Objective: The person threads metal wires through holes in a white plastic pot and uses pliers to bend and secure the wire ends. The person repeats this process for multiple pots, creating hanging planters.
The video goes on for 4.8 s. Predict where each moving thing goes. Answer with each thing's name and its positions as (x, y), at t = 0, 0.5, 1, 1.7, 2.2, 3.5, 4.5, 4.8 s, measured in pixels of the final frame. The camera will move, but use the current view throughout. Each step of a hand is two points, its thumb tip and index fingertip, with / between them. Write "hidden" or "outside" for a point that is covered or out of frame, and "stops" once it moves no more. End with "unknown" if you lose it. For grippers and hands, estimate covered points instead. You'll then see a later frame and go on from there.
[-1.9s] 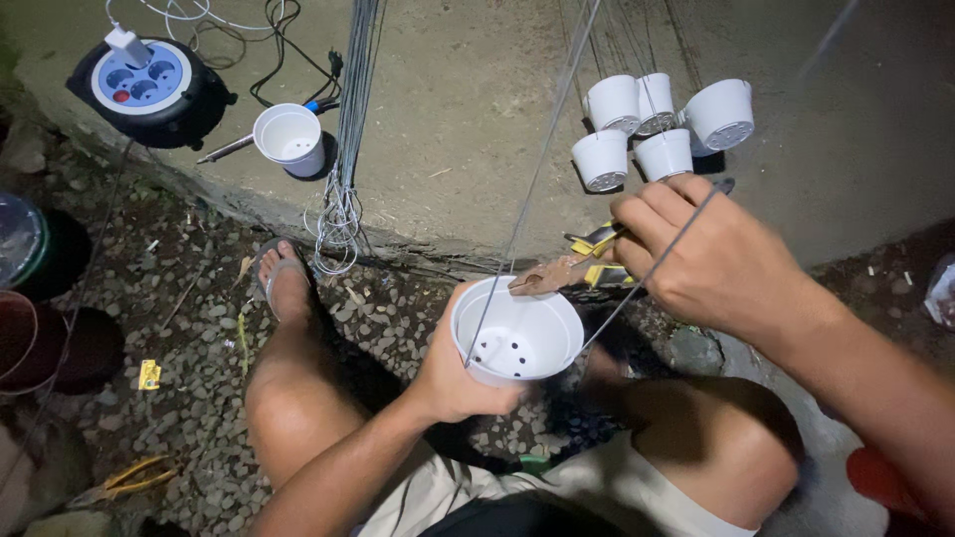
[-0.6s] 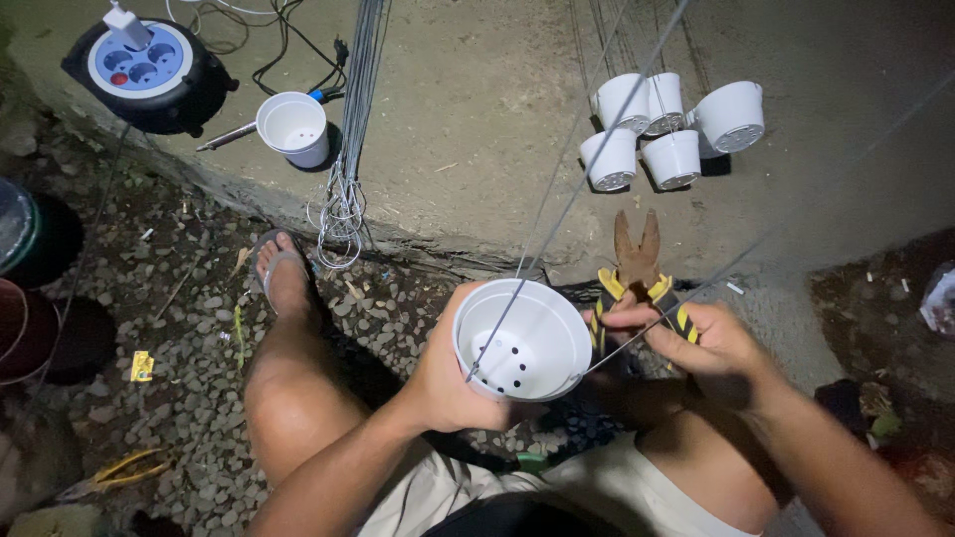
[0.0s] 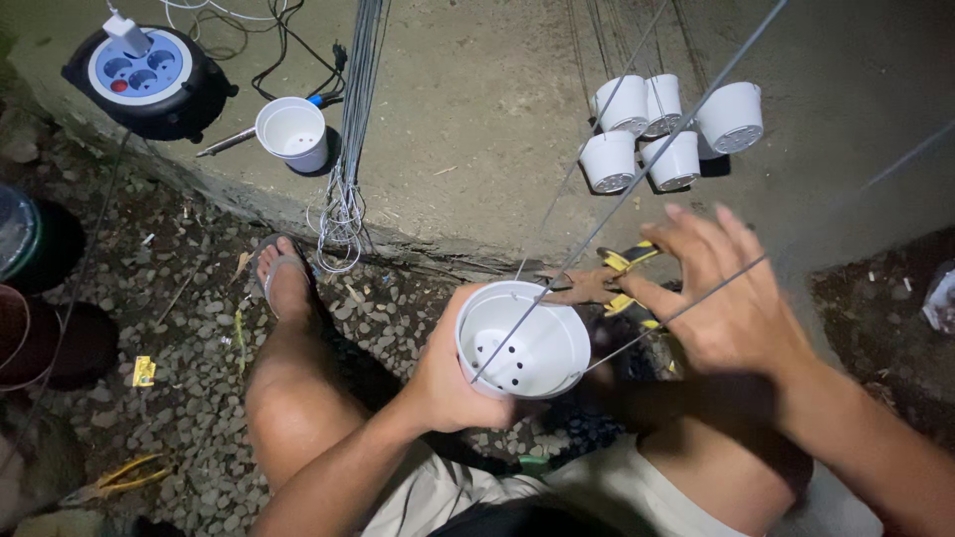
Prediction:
rusty pliers with yellow-black handles: (615, 286) (589, 279) (586, 277) (586, 283) (588, 285) (591, 279) stops
three-strand wire hanger: (634, 182) (620, 179) (605, 174) (627, 179) (630, 183) (616, 174) (660, 200) (660, 211)
right hand: (632, 330)/(628, 277) (641, 315)/(609, 263) (635, 318)/(605, 266) (637, 316)/(606, 265) (649, 313)/(609, 268) (642, 303)/(612, 277) (648, 290)/(623, 250) (655, 294)/(631, 265)

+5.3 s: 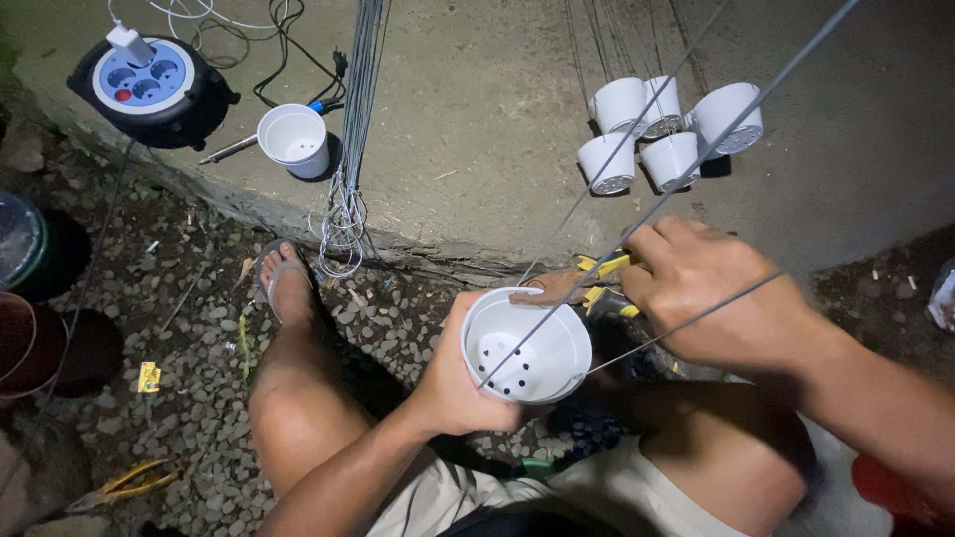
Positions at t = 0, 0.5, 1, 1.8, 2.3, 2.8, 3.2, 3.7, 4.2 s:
white plastic pot: (525, 346) (527, 345) (522, 330) (546, 289) (520, 293) (521, 297) (511, 306) (524, 333) (519, 337)
rusty pliers with yellow-black handles: (592, 283) (593, 286) (597, 277) (619, 218) (611, 249) (624, 263) (634, 269) (595, 275) (590, 285)
three-strand wire hanger: (657, 201) (651, 193) (590, 185) (623, 144) (591, 154) (606, 175) (503, 147) (509, 155) (459, 157)
left hand: (522, 400)/(509, 300) (520, 402)/(514, 303) (528, 387)/(507, 287) (540, 348)/(480, 236) (561, 351)/(463, 240) (557, 349)/(478, 252) (541, 363)/(487, 267) (535, 392)/(509, 285) (529, 398)/(511, 292)
right hand: (650, 302)/(636, 279) (651, 306)/(636, 287) (627, 307)/(614, 280) (590, 253)/(570, 256) (574, 277)/(568, 267) (579, 293)/(579, 285) (609, 302)/(606, 290) (642, 296)/(633, 255) (631, 288)/(640, 268)

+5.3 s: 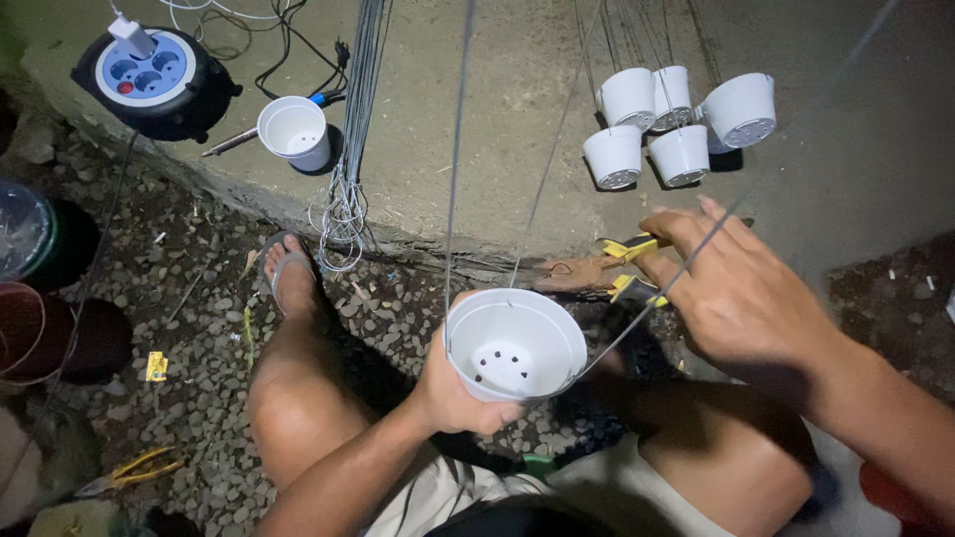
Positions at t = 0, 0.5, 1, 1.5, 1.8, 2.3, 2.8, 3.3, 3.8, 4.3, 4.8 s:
rusty pliers with yellow-black handles: (618, 268) (609, 271) (610, 237) (593, 252) (584, 266) (570, 276) stops
three-strand wire hanger: (454, 157) (525, 173) (495, 153) (490, 152) (507, 153) (507, 155) (515, 153) stops
left hand: (515, 408)/(509, 304) (510, 414)/(506, 305) (533, 378)/(511, 303) (530, 383)/(505, 302) (531, 396)/(526, 318) (540, 398)/(506, 299) (532, 382)/(507, 299) (532, 395)/(502, 303) (533, 401)/(501, 302) (529, 404)/(503, 305) (521, 398)/(500, 300)
right hand: (674, 272)/(644, 247) (648, 274)/(633, 232) (675, 311)/(670, 262) (647, 265)/(638, 238) (644, 276)/(623, 227) (626, 290)/(608, 232) (634, 290)/(613, 241) (632, 292)/(608, 239) (631, 293)/(611, 241) (636, 292)/(614, 248) (635, 278)/(601, 212)

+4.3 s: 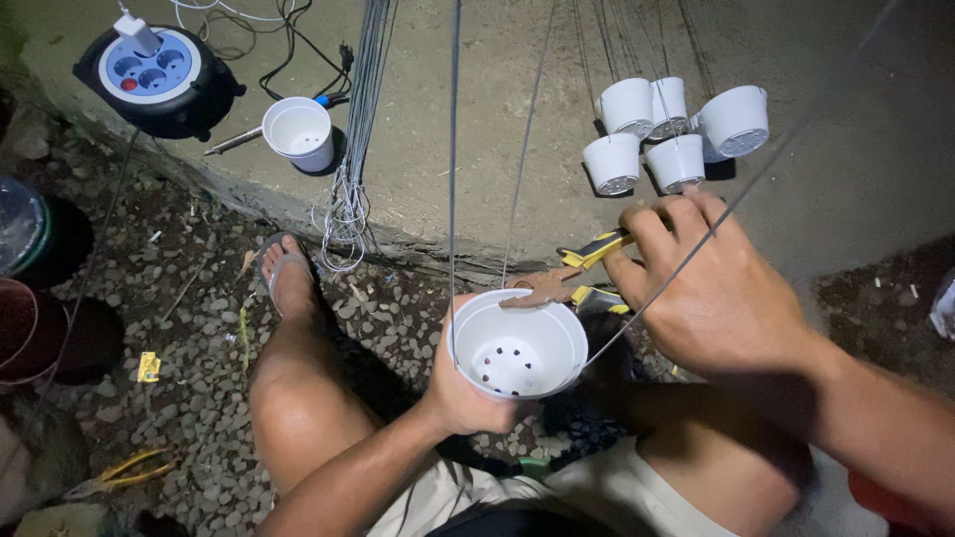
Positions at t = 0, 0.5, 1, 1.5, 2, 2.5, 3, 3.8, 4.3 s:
white plastic pot: (518, 343) (516, 343) (516, 345) (516, 346) (518, 344) (515, 338) (516, 338) (514, 330) (489, 279)
rusty pliers with yellow-black handles: (577, 279) (575, 279) (576, 279) (578, 279) (583, 278) (577, 272) (579, 271) (576, 252) (533, 191)
three-strand wire hanger: (524, 149) (521, 150) (525, 149) (522, 149) (528, 149) (527, 149) (531, 146) (503, 145) (462, 113)
left hand: (532, 400)/(506, 303) (525, 394)/(504, 298) (521, 397)/(503, 304) (520, 395)/(502, 306) (533, 408)/(506, 306) (533, 392)/(500, 295) (536, 398)/(503, 297) (537, 387)/(493, 289) (514, 340)/(464, 237)
right hand: (640, 289)/(618, 246) (639, 275)/(607, 211) (645, 275)/(614, 223) (641, 272)/(621, 233) (640, 264)/(634, 243) (634, 270)/(623, 247) (632, 271)/(628, 254) (616, 264)/(603, 238) (521, 212)/(553, 208)

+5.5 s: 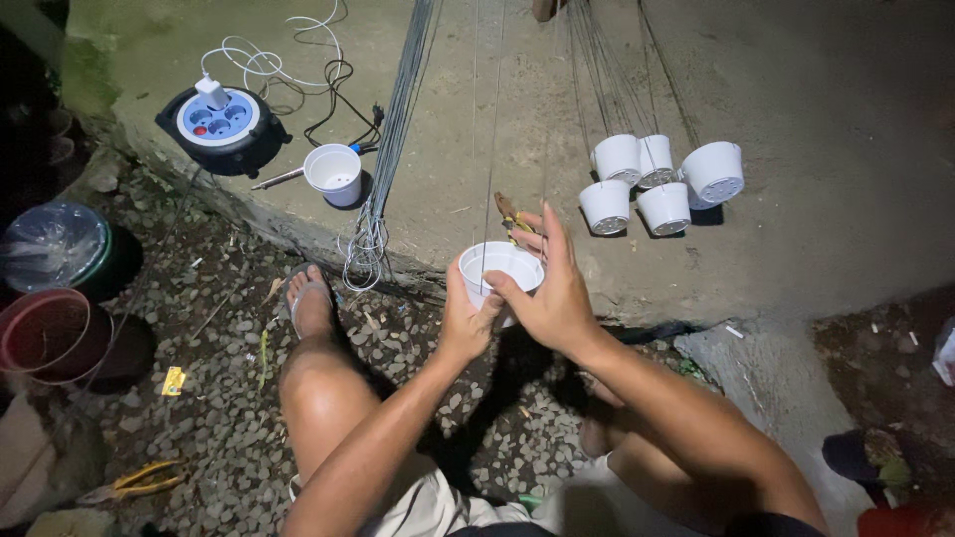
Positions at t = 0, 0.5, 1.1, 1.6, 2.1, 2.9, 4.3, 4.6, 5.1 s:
white plastic pot: (498, 277) (510, 289) (525, 355) (528, 363) (559, 434) (587, 408) (612, 387) (617, 416) (640, 493)
three-strand wire hanger: (494, 134) (523, 137) (520, 156) (539, 119) (581, 239) (616, 280) (696, 235) (659, 206) (596, 267)
left hand: (498, 299)/(476, 252) (510, 307)/(466, 259) (480, 175)/(427, 87) (492, 54)/(499, 2) (556, 204)/(553, 183) (544, 312)/(546, 311) (555, 194)/(554, 147) (542, 193)/(526, 146) (483, 230)/(484, 215)
right hand: (491, 278)/(550, 202) (484, 286)/(546, 212) (487, 319)/(519, 246) (496, 353)/(512, 271) (549, 194)/(567, 137) (613, 92)/(602, 146) (554, 418)/(585, 332) (584, 440)/(599, 368) (643, 468)/(637, 444)

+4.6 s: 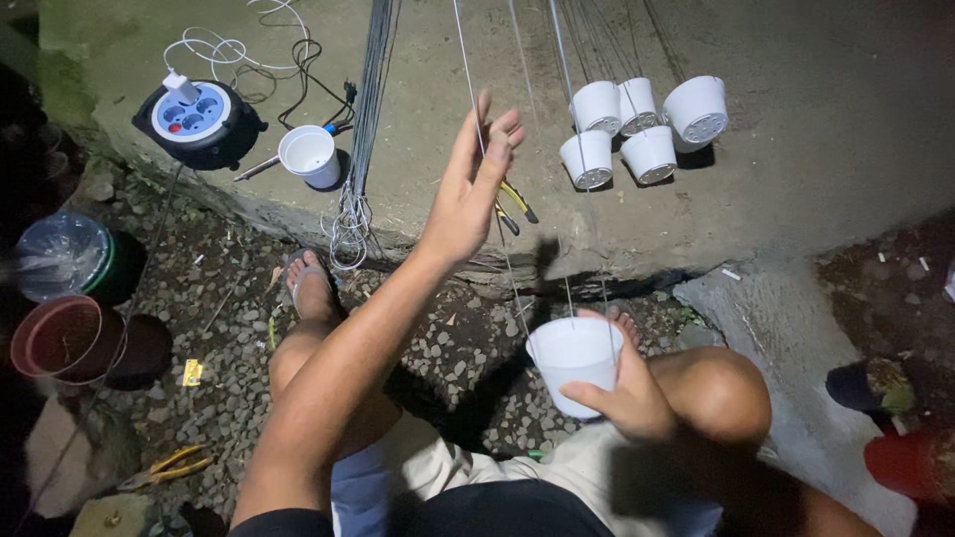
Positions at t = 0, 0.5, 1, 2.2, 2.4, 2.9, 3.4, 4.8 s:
white plastic pot: (576, 362) (628, 439) (623, 220) (523, 133) (508, 130) (487, 128) stops
three-strand wire hanger: (530, 134) (567, 218) (559, 72) (488, 37) (460, 36) (398, 41) stops
left hand: (496, 145)/(482, 98) (457, 192)/(461, 177) (473, 217)/(485, 213) (500, 252)/(496, 230) (496, 253)/(492, 233) (484, 260)/(479, 233) (482, 263)/(474, 234) (369, 234)/(366, 226)
right hand: (570, 391)/(585, 320) (639, 415)/(635, 393) (638, 214)/(628, 219) (521, 134)/(550, 141) (510, 137)/(553, 126) (367, 207)/(378, 211) (363, 247)/(365, 234) (390, 228)/(392, 222)

